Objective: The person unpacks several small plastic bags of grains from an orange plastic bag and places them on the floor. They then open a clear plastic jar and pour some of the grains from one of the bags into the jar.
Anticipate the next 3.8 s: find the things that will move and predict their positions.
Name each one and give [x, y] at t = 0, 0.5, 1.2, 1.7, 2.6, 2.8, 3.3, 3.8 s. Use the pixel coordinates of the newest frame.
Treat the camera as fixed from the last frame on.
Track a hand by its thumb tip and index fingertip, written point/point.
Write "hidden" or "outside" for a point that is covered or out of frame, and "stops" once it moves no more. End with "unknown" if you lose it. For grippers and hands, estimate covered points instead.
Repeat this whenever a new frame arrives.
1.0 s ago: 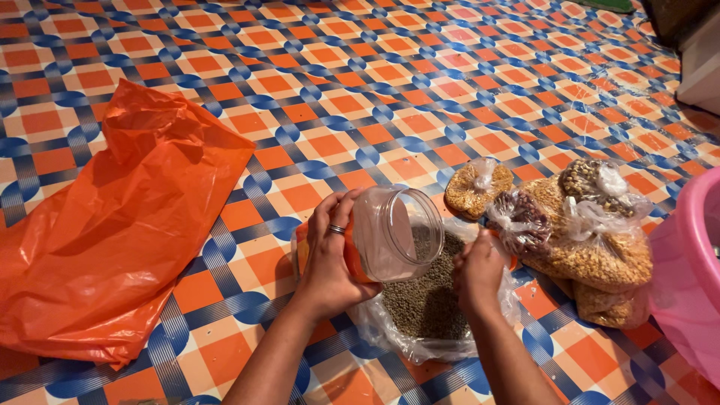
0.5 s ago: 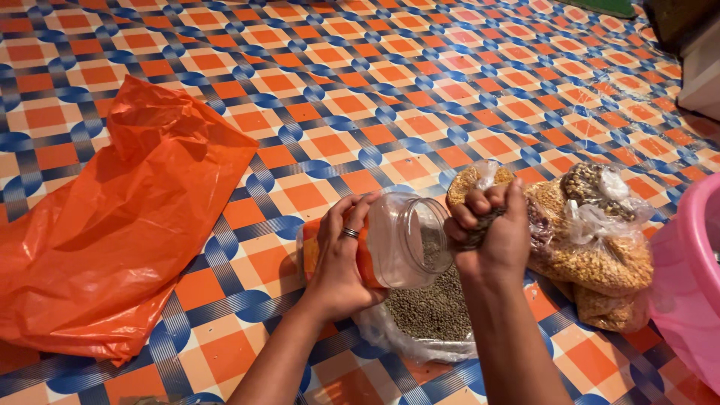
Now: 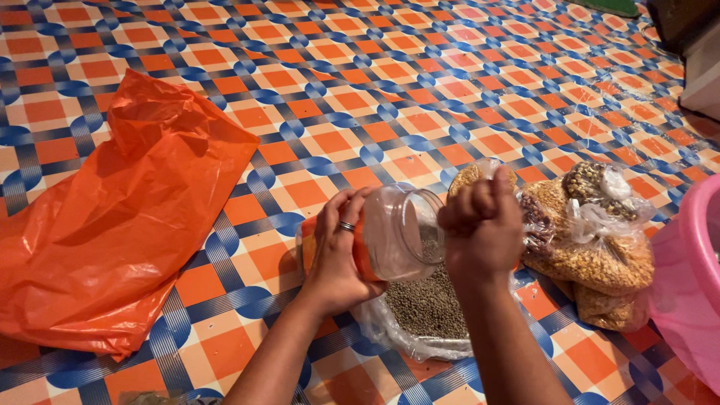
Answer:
clear plastic jar: [396, 234] [396, 231] [399, 228] [399, 230] [401, 236] [397, 234] [386, 234] [379, 240]
handful of green lentils: hidden hidden hidden hidden [499, 233] [474, 222] [420, 235] hidden
left hand: [386, 288]/[371, 188] [384, 284]/[365, 186] [386, 281]/[368, 183] [387, 281]/[368, 184] [384, 289]/[370, 188] [385, 289]/[369, 188] [380, 284]/[361, 191] [405, 292]/[345, 181]
right hand: [513, 169]/[493, 217] [434, 314]/[451, 279] [432, 256]/[437, 255] [417, 266]/[418, 279] [516, 183]/[522, 205] [504, 171]/[494, 194] [472, 172]/[443, 199] [436, 159]/[405, 189]

